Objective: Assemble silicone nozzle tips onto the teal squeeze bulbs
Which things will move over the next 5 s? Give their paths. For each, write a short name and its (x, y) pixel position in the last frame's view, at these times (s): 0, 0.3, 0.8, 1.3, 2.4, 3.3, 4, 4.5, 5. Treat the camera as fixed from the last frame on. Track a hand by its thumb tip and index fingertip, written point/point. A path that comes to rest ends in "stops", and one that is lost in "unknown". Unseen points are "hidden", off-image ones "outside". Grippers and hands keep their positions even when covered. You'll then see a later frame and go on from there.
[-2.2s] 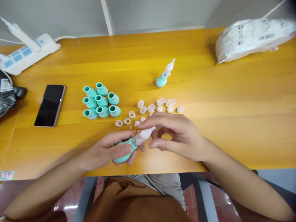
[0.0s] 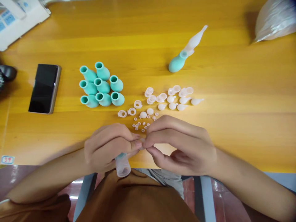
teal squeeze bulb: (121, 156) (124, 152) (122, 147) (123, 144) (123, 136) (130, 137) (116, 87) (111, 66) (113, 71)
white silicone nozzle tip: (142, 142) (143, 140) (141, 137) (143, 136) (223, 73) (201, 91) stops
clear plastic connector: (123, 166) (128, 160) (127, 155) (127, 153) (128, 141) (151, 135) (267, 52) (216, 71) (201, 81)
left hand: (142, 147)/(136, 149) (144, 143)/(139, 148) (141, 139)/(137, 143) (144, 138)/(147, 135) (129, 142)/(130, 138) (142, 139)/(140, 132) (129, 84)/(128, 61) (113, 61)/(114, 62) (107, 66)/(118, 67)
right hand: (147, 149)/(141, 151) (151, 139)/(147, 146) (156, 135)/(152, 143) (165, 122)/(165, 124) (218, 76)/(212, 76) (161, 157)/(151, 127) (223, 68)/(215, 72) (207, 74)/(200, 74) (208, 80)/(199, 71)

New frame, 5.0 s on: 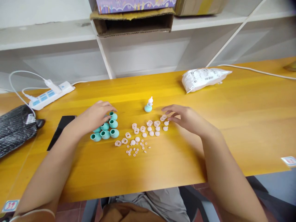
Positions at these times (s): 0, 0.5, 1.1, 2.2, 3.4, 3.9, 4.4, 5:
teal squeeze bulb: (148, 108) (148, 108) (130, 138) (127, 156) (129, 156) (130, 157) (132, 160) (129, 160)
white silicone nozzle tip: (151, 101) (151, 101) (136, 120) (139, 137) (138, 138) (137, 139) (138, 140) (138, 137)
clear plastic connector: (150, 104) (150, 104) (134, 127) (135, 143) (135, 143) (135, 144) (137, 146) (135, 144)
left hand: (110, 115)/(116, 114) (111, 117)/(123, 116) (134, 146)/(131, 145) (128, 162)/(136, 149) (132, 161)/(138, 150) (135, 163)/(131, 162) (135, 166)/(132, 165) (130, 165)/(138, 154)
right hand: (168, 117)/(162, 113) (146, 109)/(148, 97) (134, 135)/(135, 116) (146, 150)/(134, 145) (140, 144)/(136, 141) (141, 145)/(137, 145) (140, 145)/(137, 144) (140, 149)/(135, 143)

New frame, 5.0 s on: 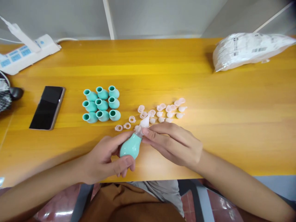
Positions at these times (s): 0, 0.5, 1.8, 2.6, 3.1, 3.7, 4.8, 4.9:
teal squeeze bulb: (130, 148) (133, 155) (136, 159) (135, 153) (134, 151) (130, 146) (115, 149) (114, 149)
white silicone nozzle tip: (145, 123) (144, 126) (148, 131) (146, 126) (149, 128) (144, 121) (145, 135) (142, 135)
clear plastic connector: (140, 131) (141, 135) (144, 142) (142, 136) (144, 135) (140, 130) (123, 156) (125, 160)
left hand: (134, 160)/(143, 144) (139, 175)/(148, 153) (139, 180)/(147, 138) (141, 166)/(149, 137) (138, 158)/(139, 163) (134, 157)/(131, 156) (133, 159)/(128, 156) (134, 154)/(126, 151)
right hand: (148, 139)/(142, 132) (156, 146)/(146, 140) (150, 149)/(149, 146) (150, 138)/(147, 138) (152, 136)/(150, 139) (155, 133)/(153, 135) (147, 141)/(145, 132) (144, 141)/(139, 133)

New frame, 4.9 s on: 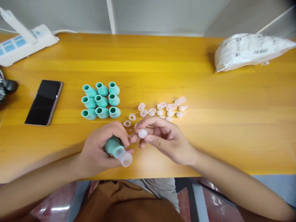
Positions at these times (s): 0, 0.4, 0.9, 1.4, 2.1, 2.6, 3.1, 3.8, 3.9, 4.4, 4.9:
teal squeeze bulb: (113, 146) (116, 154) (112, 156) (114, 157) (119, 154) (114, 148) (115, 147) (120, 147) (119, 144) (118, 139) (128, 146)
white silicone nozzle tip: (142, 133) (133, 145) (132, 149) (134, 151) (137, 149) (134, 141) (134, 141) (192, 92) (206, 78) (192, 109) (193, 109)
clear plastic connector: (124, 157) (127, 159) (125, 164) (125, 165) (131, 161) (128, 152) (128, 152) (132, 150) (133, 146) (135, 133) (146, 141)
left hand: (133, 152)/(126, 149) (135, 151)/(136, 146) (136, 159)/(138, 147) (136, 160)/(140, 148) (139, 157)/(139, 146) (134, 148)/(135, 139) (134, 147)/(135, 138) (135, 148)/(132, 142) (130, 143)/(129, 139) (129, 139)/(125, 131) (141, 146)/(138, 138)
right hand: (144, 138)/(140, 131) (135, 153)/(135, 144) (141, 155)/(132, 147) (144, 155)/(136, 151) (141, 148)/(139, 151) (150, 132)/(148, 132) (154, 130)/(147, 134) (184, 95)/(193, 85) (201, 81)/(203, 77) (188, 112)/(191, 107) (140, 151)/(142, 143)

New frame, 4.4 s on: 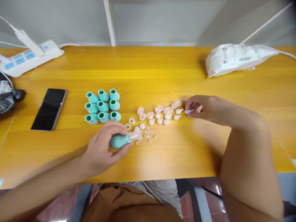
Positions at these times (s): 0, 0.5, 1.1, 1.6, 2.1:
teal squeeze bulb: (119, 141) (129, 147) (153, 139) (153, 124) (131, 97)
clear plastic connector: (135, 136) (145, 142) (172, 129) (236, 85) (186, 97)
left hand: (129, 141)/(126, 134) (141, 147)/(138, 139) (162, 136)/(159, 119) (157, 122)/(154, 111) (130, 97)/(130, 95)
right hand: (185, 115)/(188, 110) (140, 151)/(142, 144) (173, 132)/(168, 129) (252, 67)/(221, 89) (184, 98)/(184, 98)

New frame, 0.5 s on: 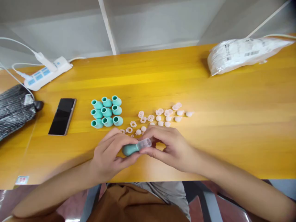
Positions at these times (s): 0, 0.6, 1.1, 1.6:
teal squeeze bulb: (130, 149) (151, 142) (150, 128) (132, 101)
clear plastic connector: (144, 144) (167, 132) (228, 88) (187, 98)
left hand: (141, 149)/(137, 142) (159, 139)/(156, 123) (153, 126)/(150, 115) (131, 102)/(132, 99)
right hand: (139, 152)/(141, 146) (166, 135)/(164, 132) (240, 71)/(216, 92) (186, 99)/(185, 99)

